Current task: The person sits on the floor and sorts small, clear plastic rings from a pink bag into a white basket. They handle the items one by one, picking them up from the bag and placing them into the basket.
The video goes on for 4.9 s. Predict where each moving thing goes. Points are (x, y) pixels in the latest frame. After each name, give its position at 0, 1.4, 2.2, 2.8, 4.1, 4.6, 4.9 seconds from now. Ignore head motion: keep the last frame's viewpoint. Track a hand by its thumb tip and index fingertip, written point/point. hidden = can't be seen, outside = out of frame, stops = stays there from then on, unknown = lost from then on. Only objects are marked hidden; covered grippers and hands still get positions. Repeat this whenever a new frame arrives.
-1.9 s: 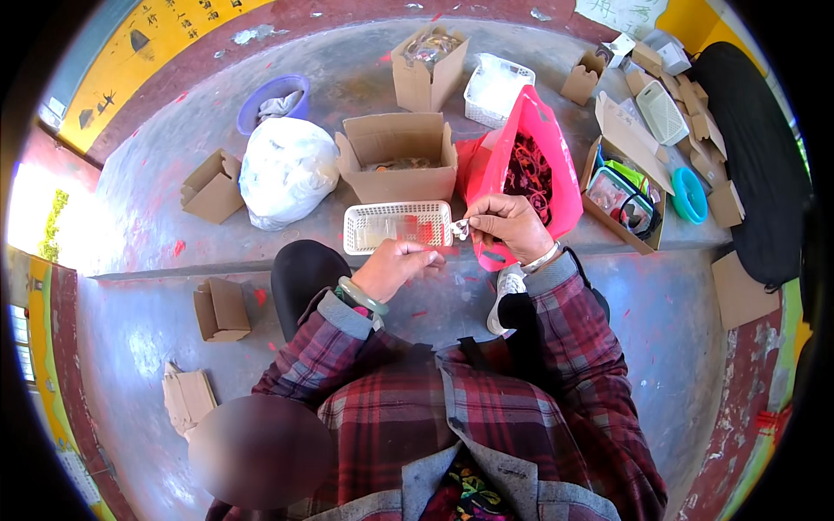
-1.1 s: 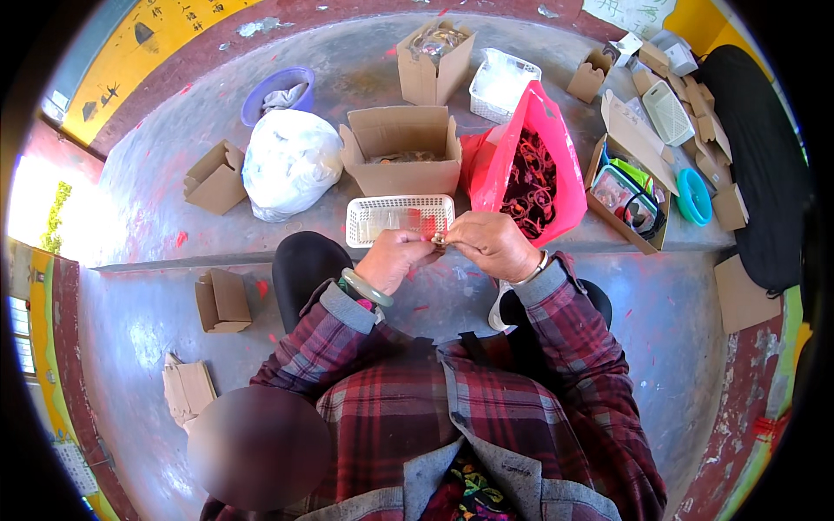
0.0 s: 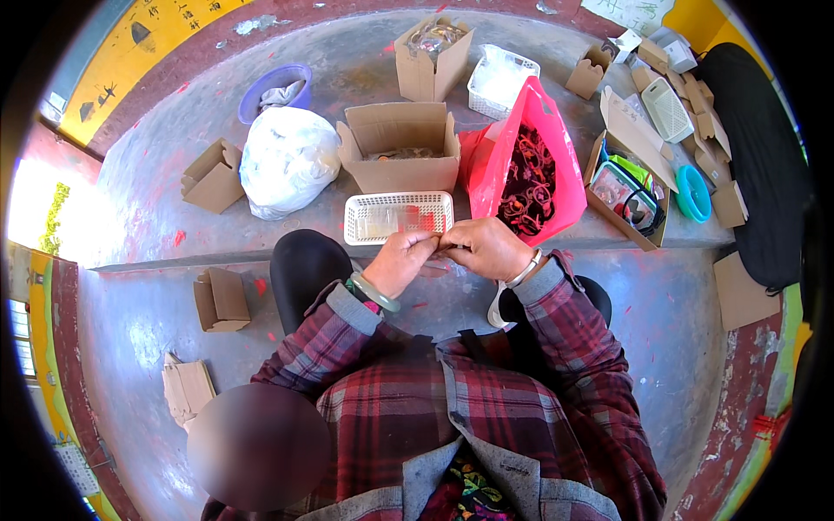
small clear plastic pouch: (438, 254) (437, 239) (442, 262) (448, 264) (452, 269) (438, 251) (440, 254)
thin red adhesive backing strip: hidden (436, 217) (445, 229) (451, 237) (455, 241) (437, 225) (442, 229)
left hand: (436, 239)/(448, 242) (420, 222)/(438, 216) (441, 237)/(452, 231) (443, 241)/(454, 233) (446, 242)/(457, 240) (424, 225)/(441, 225) (431, 227)/(448, 228)
right hand: (451, 254)/(447, 248) (470, 231)/(452, 222) (465, 260)/(450, 255) (470, 263)/(455, 254) (463, 277)/(449, 278) (459, 241)/(444, 228) (460, 244)/(443, 239)

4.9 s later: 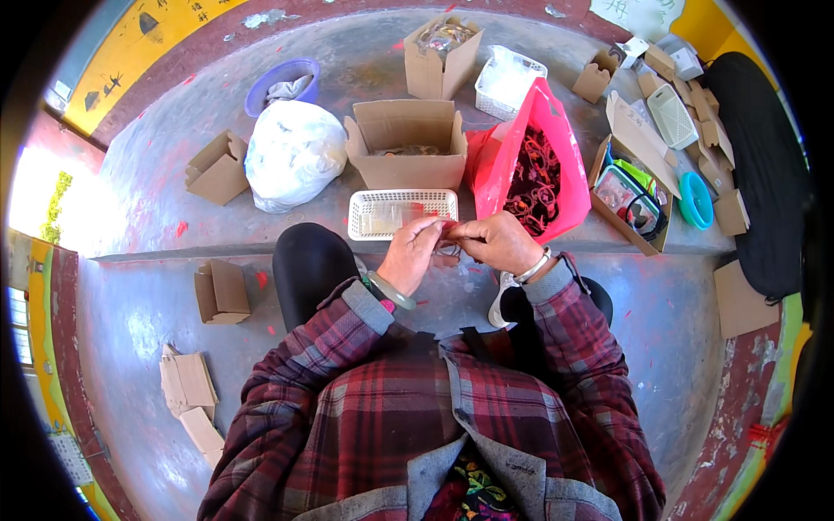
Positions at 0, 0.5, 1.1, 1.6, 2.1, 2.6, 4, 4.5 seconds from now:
dark red cord bracelet with charms: (447, 247) (445, 246) (446, 248) (432, 233) (433, 240) (439, 249) (446, 238) (449, 238)
small clear plastic pouch: (446, 250) (445, 250) (445, 252) (432, 230) (433, 236) (439, 246) (444, 236) (448, 237)
thin red adhesive backing strip: (448, 225) (447, 227) (447, 227) (425, 207) (420, 208) (434, 222) (442, 211) (447, 210)
left hand: (438, 223)/(454, 225) (437, 225)/(450, 222) (436, 225)/(451, 224) (412, 205)/(418, 200) (414, 212)/(424, 208) (434, 227)/(441, 223) (433, 220)/(442, 222) (439, 221)/(447, 221)
right hand: (466, 241)/(450, 235) (465, 240)/(456, 232) (461, 246)/(457, 240) (450, 236)/(444, 241) (451, 243)/(444, 242) (449, 237)/(446, 239) (462, 216)/(457, 218) (462, 218)/(460, 216)

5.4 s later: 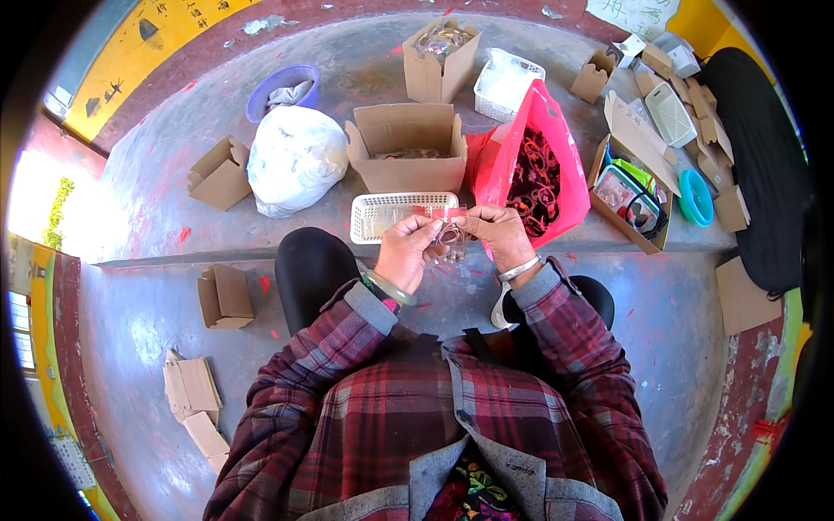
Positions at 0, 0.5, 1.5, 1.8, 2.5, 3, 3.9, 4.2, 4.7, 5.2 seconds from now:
dark red cord bracelet with charms: (448, 241) (448, 243) (453, 250) (447, 252) (445, 252) (447, 261) hidden hidden hidden hidden
small clear plastic pouch: (448, 238) (446, 239) (451, 246) (447, 248) (445, 248) (447, 260) hidden hidden hidden hidden
left hand: (435, 223)/(439, 225) (437, 225)/(447, 223) (439, 228)/(451, 226) (438, 227)/(450, 225) (438, 227)/(452, 225) (448, 242)/(460, 237) (437, 256)/(445, 254) (436, 266)/(442, 263) (433, 274)/(438, 270) (436, 279)/(442, 275)
right hand: (462, 221)/(459, 223) (458, 224)/(457, 225) (472, 222)/(470, 231) (471, 224)/(469, 232) (459, 241)/(464, 214) (460, 244)/(459, 233) (453, 254)/(453, 247) (447, 265)/(450, 262) (443, 270)/(448, 268) (446, 271)/(450, 272)

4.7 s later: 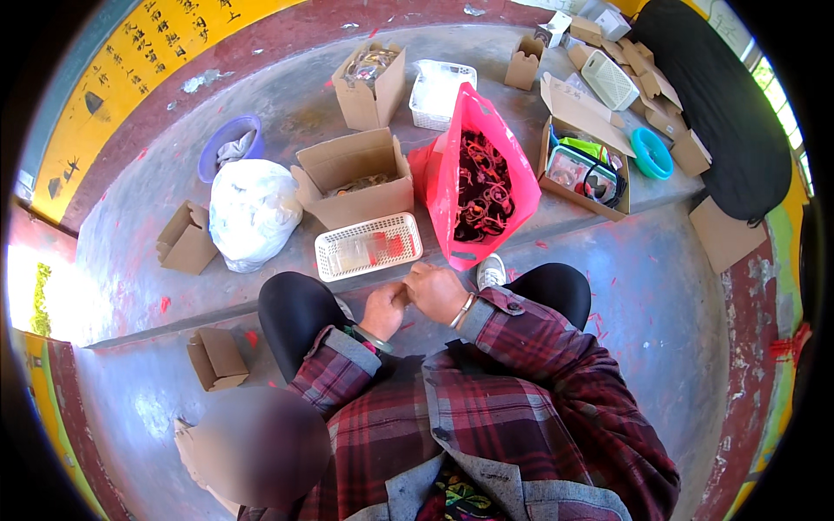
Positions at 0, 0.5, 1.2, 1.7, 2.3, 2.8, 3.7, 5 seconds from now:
left hand: (403, 295)/(408, 291) (407, 299)/(412, 294) (414, 299)/(415, 296) (410, 297)/(412, 292) (399, 279)/(408, 276) (403, 283)/(412, 276) (407, 291)/(412, 282) (391, 274)/(403, 268)
right hand: (410, 289)/(415, 287) (414, 290)/(418, 290) (415, 292)/(419, 292) (414, 287)/(419, 288) (415, 274)/(411, 269) (413, 279)/(412, 272) (416, 288)/(420, 286) (424, 263)/(426, 262)

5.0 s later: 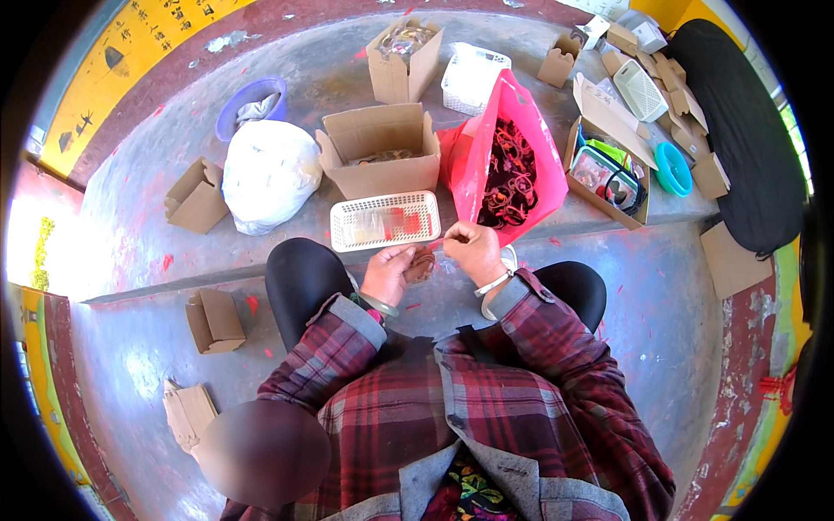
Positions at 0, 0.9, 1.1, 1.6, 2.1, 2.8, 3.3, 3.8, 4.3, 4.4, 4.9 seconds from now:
dark red cord bracelet with charms: (418, 266) (422, 268) (422, 271) (418, 273) (422, 275) (424, 277) (433, 262) (435, 262) (437, 269) stops
small clear plastic pouch: (418, 264) (422, 268) (422, 271) (418, 273) (422, 275) (424, 277) (434, 259) (435, 260) (436, 266) (436, 268) (435, 273)
thin red adhesive backing strip: (434, 244) (627, 292) hidden hidden hidden hidden hidden hidden hidden hidden hidden
right hand: (445, 243)/(446, 243) (625, 300)/(626, 298) (615, 312)/(616, 312) (617, 306)/(622, 294) (640, 306)/(628, 303) (659, 293)/(638, 284) (457, 245)/(449, 229) (441, 244)/(436, 240) (444, 248)/(440, 244) stops

